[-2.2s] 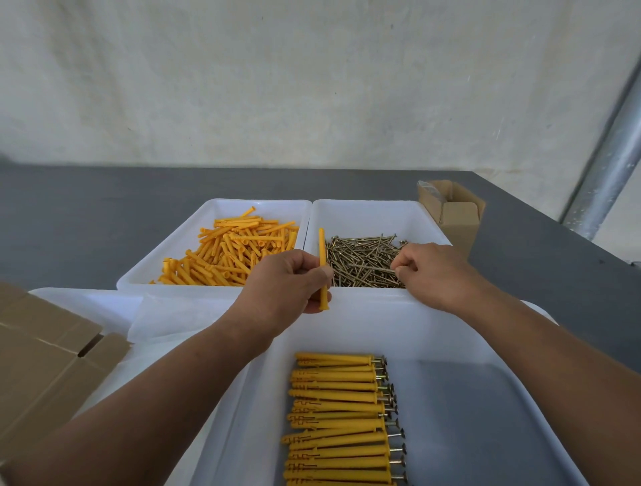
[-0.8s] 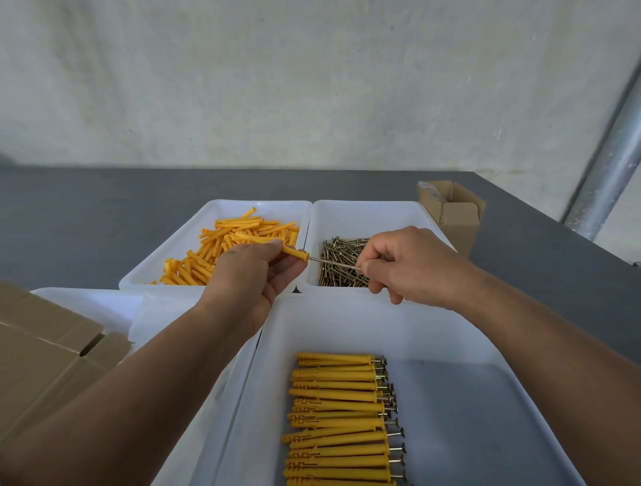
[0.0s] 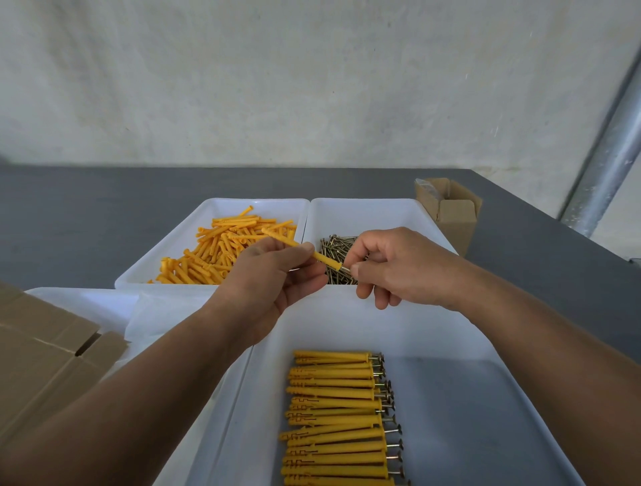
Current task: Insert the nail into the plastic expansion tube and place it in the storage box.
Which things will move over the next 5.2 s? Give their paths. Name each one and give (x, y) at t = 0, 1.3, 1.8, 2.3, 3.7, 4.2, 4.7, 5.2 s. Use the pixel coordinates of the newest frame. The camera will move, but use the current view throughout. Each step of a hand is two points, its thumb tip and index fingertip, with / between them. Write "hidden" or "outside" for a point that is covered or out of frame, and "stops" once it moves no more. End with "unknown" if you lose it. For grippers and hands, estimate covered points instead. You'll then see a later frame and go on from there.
yellow expansion tube: (303, 251) (329, 354) stops
metal nail: (345, 271) hidden (375, 356) stops
left hand: (311, 246)/(308, 252) (263, 234)/(258, 239) (250, 262)/(251, 263) (253, 273)/(260, 275) (254, 271)/(256, 269) (247, 269)/(260, 263) stops
right hand: (351, 266)/(344, 269) (367, 354)/(363, 354) (355, 332)/(354, 335) (376, 263)/(389, 282) (390, 281)/(391, 294) (380, 273)/(368, 272) (368, 276)/(348, 256) (362, 279)/(350, 279)

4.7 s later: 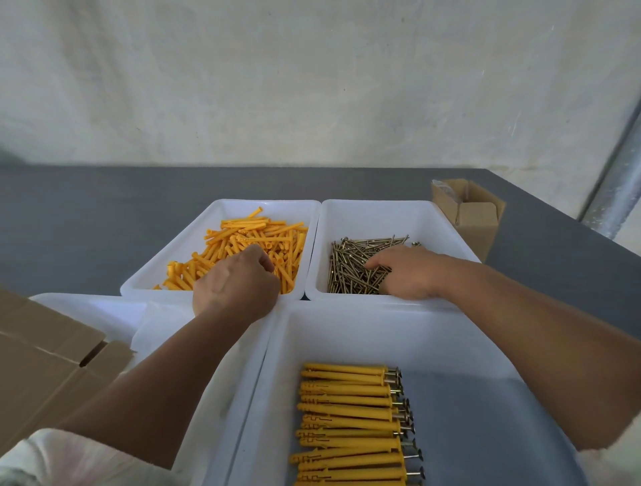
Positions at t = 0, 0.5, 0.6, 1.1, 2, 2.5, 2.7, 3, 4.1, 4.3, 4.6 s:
yellow expansion tube: hidden hidden hidden hidden (337, 244) (340, 275) (352, 280) (350, 280) (324, 311) (323, 315) (324, 318)
metal nail: hidden hidden hidden (381, 269) (370, 261) (366, 258) (361, 248) (353, 254) (381, 270) (385, 277) (387, 285)
left hand: (255, 274)/(268, 267) (255, 274)/(268, 267) (254, 274)/(268, 267) (257, 273)/(270, 266) (329, 233)/(332, 230) (326, 254)/(326, 253) (332, 257)/(334, 251) (332, 250)/(334, 246) (349, 294)/(367, 282) (348, 302)/(367, 289) (354, 306)/(365, 296)
right hand: (383, 283)/(361, 261) (377, 287)/(363, 286) (376, 290)/(368, 290) (384, 265)/(377, 269) (387, 271)/(376, 270) (384, 270)/(373, 276) (370, 273)/(366, 282) (362, 283)/(361, 291) (411, 256)/(390, 262) (404, 261)/(383, 266) (395, 275)/(375, 279)

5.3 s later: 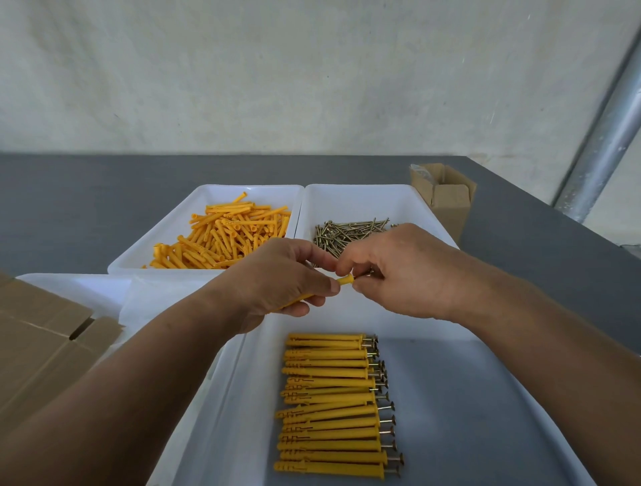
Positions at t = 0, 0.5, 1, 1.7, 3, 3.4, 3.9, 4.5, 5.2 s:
yellow expansion tube: (317, 292) (318, 325) (319, 399) (329, 397) stops
metal nail: (359, 278) hidden hidden (382, 396) stops
yellow expansion tube: hidden hidden hidden hidden hidden (241, 237) (282, 240) (303, 286) (305, 285)
metal nail: hidden hidden hidden hidden hidden (378, 248) (369, 235) (360, 219) (354, 230)
left hand: (339, 287)/(343, 271) (329, 261)/(332, 258) (277, 239)/(281, 238) (277, 247)/(252, 281) (265, 254)/(253, 255) (246, 238)/(251, 229) (267, 190)/(270, 187) (322, 244)/(331, 242) (327, 250)/(339, 248)
right hand: (352, 276)/(331, 271) (350, 327)/(356, 329) (352, 397)/(365, 390) (357, 234)/(388, 262) (379, 251)/(374, 259) (384, 233)/(367, 234) (385, 205)/(367, 200) (390, 190)/(387, 182) (371, 201)/(369, 203)

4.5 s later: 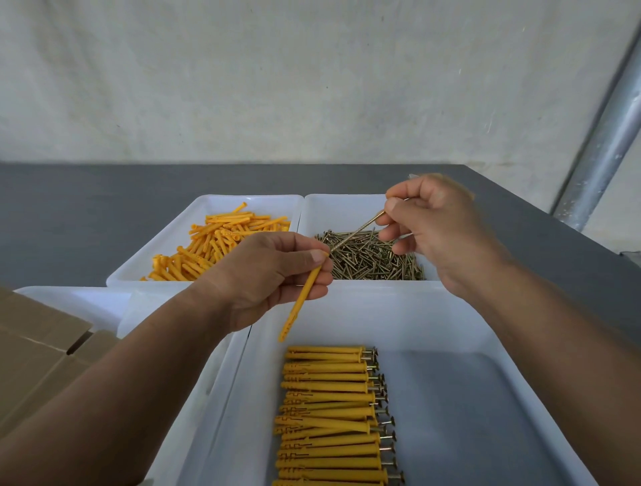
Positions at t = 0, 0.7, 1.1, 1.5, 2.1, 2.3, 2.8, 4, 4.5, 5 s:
yellow expansion tube: (302, 298) (304, 297) (303, 299) (304, 307) (306, 335) (320, 360) (322, 408) (323, 415) stops
metal nail: (359, 230) (353, 241) (348, 254) (348, 270) (361, 332) (365, 352) (375, 401) (378, 414) stops
left hand: (321, 257)/(329, 255) (326, 263)/(338, 261) (331, 267)/(339, 259) (339, 279)/(345, 268) (349, 324)/(354, 308) (338, 286)/(341, 279) (262, 253)/(247, 274) (266, 259)/(224, 294) (267, 262)/(228, 283) (258, 259)/(230, 290)
right hand: (388, 203)/(386, 195) (370, 214)/(367, 216) (353, 236)/(354, 241) (343, 264)/(327, 266) (352, 321)/(346, 325) (372, 341)/(359, 346) (373, 384)/(365, 390) (368, 260)/(381, 277) (365, 260)/(382, 277) (365, 260)/(383, 286)

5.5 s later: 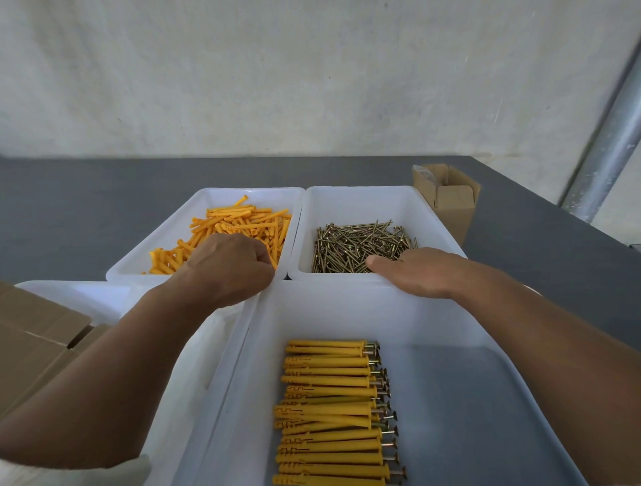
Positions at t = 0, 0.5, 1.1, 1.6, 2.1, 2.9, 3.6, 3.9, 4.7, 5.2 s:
yellow expansion tube: hidden hidden (262, 228) (296, 237) (326, 243) (337, 256) (337, 253) (335, 251) (333, 274) (322, 333)
metal nail: hidden hidden hidden (356, 235) (363, 205) (401, 210) (389, 216) (378, 224) hidden hidden
left hand: (259, 261)/(268, 271) (244, 263)/(279, 259) (243, 213)/(245, 197) (272, 233)/(277, 227) (313, 246)/(321, 249) (320, 262)/(329, 271) (321, 259)/(330, 271) (321, 256)/(328, 270) (325, 269)/(329, 280) (270, 243)/(272, 252)
right hand: (365, 253)/(388, 275) (373, 262)/(398, 280) (398, 264)/(388, 271) (379, 247)/(364, 248) (358, 215)/(353, 244) (391, 202)/(411, 177) (399, 196)/(394, 197) (384, 205)/(373, 209) (362, 268)/(365, 276) (356, 322)/(360, 331)

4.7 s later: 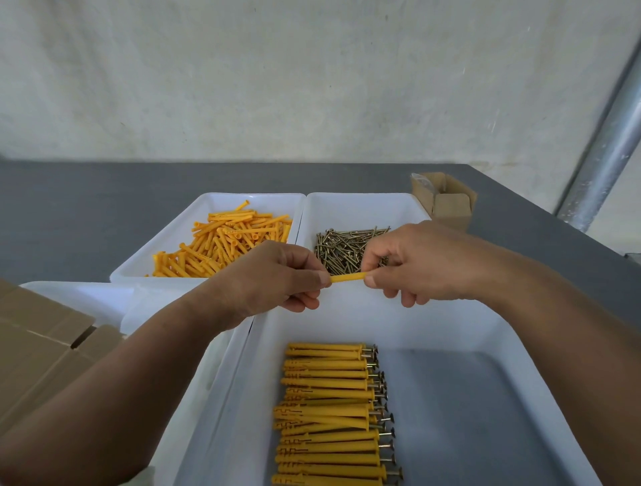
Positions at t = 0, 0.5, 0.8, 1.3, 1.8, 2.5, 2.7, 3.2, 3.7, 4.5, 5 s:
yellow expansion tube: (334, 279) (322, 336) (319, 348) (322, 354) stops
metal nail: hidden hidden hidden hidden hidden hidden hidden (361, 272) (371, 254) (383, 242) (364, 249)
left hand: (325, 274)/(329, 284) (272, 247)/(273, 257) (266, 251)/(251, 277) (277, 256)/(249, 296) (279, 259)/(245, 295) (281, 259)/(243, 299) (282, 260)/(241, 298) (280, 258)/(245, 289) (274, 256)/(239, 290) (235, 261)/(265, 264) (248, 212)/(251, 200)
right hand: (362, 273)/(364, 281) (355, 326)/(359, 335) (348, 335)/(356, 346) (343, 346)/(351, 351) (379, 245)/(380, 261) (332, 272)/(333, 251) (347, 275)/(342, 273) (354, 278)/(354, 278) (371, 244)/(361, 246) (374, 235)/(362, 240) (363, 254)/(349, 259)

